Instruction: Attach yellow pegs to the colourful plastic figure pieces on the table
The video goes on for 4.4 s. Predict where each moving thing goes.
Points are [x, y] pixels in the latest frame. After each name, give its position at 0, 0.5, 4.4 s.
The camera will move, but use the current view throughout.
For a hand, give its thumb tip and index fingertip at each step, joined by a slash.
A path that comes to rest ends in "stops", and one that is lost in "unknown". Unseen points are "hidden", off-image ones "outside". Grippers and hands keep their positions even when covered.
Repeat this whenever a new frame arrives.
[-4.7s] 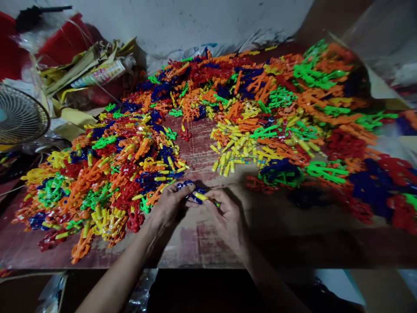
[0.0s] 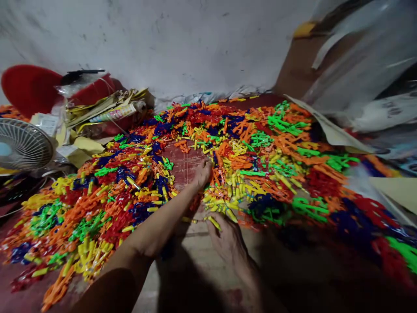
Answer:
green plastic figure: [202, 174] [206, 186] [202, 184]
bunch of yellow pegs: [214, 223] [226, 222] [263, 243]
left hand: [210, 163]/[212, 161] [204, 202]/[206, 192] [230, 224]/[221, 218]
right hand: [211, 219]/[206, 217] [223, 218]/[221, 219] [249, 242]/[248, 232]

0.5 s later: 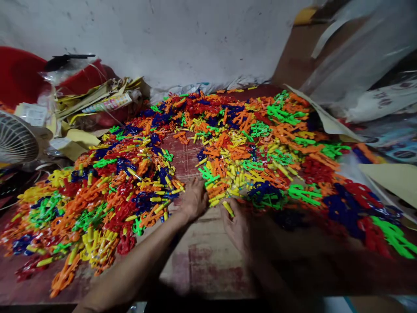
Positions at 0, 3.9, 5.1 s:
orange plastic figure: hidden [225, 197] [210, 204]
bunch of yellow pegs: [228, 209] [264, 226] [230, 223]
left hand: [206, 192]/[208, 182] [233, 210]/[224, 205] [203, 196]/[210, 197]
right hand: [225, 205]/[223, 206] [251, 225]/[250, 216] [223, 216]/[220, 214]

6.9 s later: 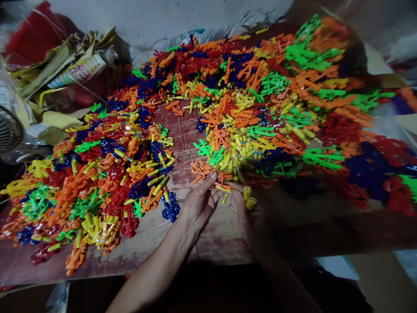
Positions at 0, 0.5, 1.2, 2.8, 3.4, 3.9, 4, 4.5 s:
orange plastic figure: [221, 181] [224, 187] [222, 194] hidden hidden hidden hidden hidden
orange plastic figure: [201, 170] [201, 170] [201, 170] [203, 170] [201, 172] [215, 188] [217, 191] [220, 197]
yellow peg: [226, 187] [232, 190] [233, 195] hidden hidden hidden hidden hidden
bunch of yellow pegs: [250, 198] [262, 196] [263, 205] [228, 194] [253, 192] [265, 186] [260, 189] [256, 195]
yellow peg: hidden hidden hidden hidden hidden [236, 179] [233, 185] [231, 196]
left hand: [215, 175]/[217, 173] [218, 183]/[220, 180] [227, 190]/[223, 188] [202, 169]/[202, 160] [199, 167]/[199, 165] [217, 187]/[220, 185] [219, 190]/[221, 190] [222, 198]/[218, 200]
right hand: [235, 192]/[226, 186] [240, 190]/[236, 187] [246, 200]/[239, 196] [220, 192]/[225, 190] [240, 188]/[238, 186] [245, 180]/[240, 179] [242, 186]/[238, 184] [238, 195]/[234, 192]

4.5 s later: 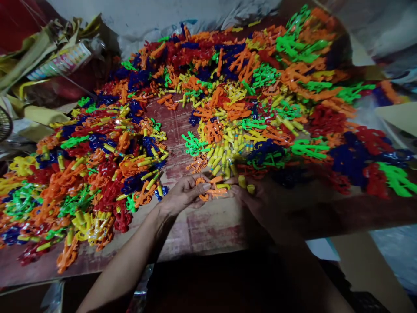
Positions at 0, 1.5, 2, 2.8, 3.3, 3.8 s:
orange plastic figure: [212, 188] [215, 196] [216, 198] hidden hidden hidden
green plastic figure: [192, 143] [192, 143] [192, 143] [192, 143] [195, 138] [189, 131]
bunch of yellow pegs: [246, 184] [259, 198] [259, 200] [221, 182] [234, 191] [272, 182]
yellow peg: [223, 186] [228, 193] [228, 197] hidden hidden hidden
left hand: [214, 188]/[210, 191] [218, 194]/[217, 195] [225, 199]/[219, 199] [150, 143]/[150, 139] [197, 140]/[187, 139] [195, 133]/[190, 128]
right hand: [230, 185]/[226, 183] [237, 194]/[232, 191] [239, 197]/[235, 196] [212, 179]/[217, 176] [224, 184]/[225, 174] [255, 168]/[250, 163]

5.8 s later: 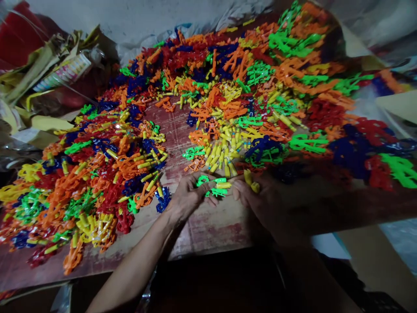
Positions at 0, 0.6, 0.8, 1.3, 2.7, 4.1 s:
green plastic figure: [211, 186] [109, 145] stops
orange plastic figure: [195, 165] [195, 165] [195, 165] [192, 157] [210, 182] hidden
bunch of yellow pegs: [251, 181] [229, 179] [230, 179] [228, 186] [241, 189] hidden
left hand: [222, 184]/[220, 183] [158, 157]/[158, 155] [196, 167]/[192, 166] [201, 161]/[198, 159] [215, 175]/[213, 177] [202, 160]/[204, 163]
right hand: [233, 180]/[236, 195] [219, 182]/[220, 183] [219, 185]/[218, 183] [225, 185]/[219, 182] [226, 181]/[228, 188] unknown

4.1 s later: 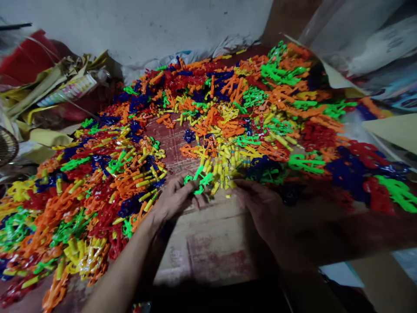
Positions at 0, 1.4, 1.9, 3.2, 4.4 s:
green plastic figure: [199, 181] [216, 222] [196, 215] [120, 161] [120, 161]
orange plastic figure: [191, 151] [191, 151] [191, 151] [195, 199] [212, 216]
yellow peg: hidden [225, 215] [208, 209] hidden hidden
yellow peg: hidden hidden hidden [220, 185] [223, 210]
left hand: [203, 182]/[204, 183] [221, 223]/[220, 219] [197, 210]/[193, 211] [208, 195]/[211, 196] [227, 220]/[218, 217]

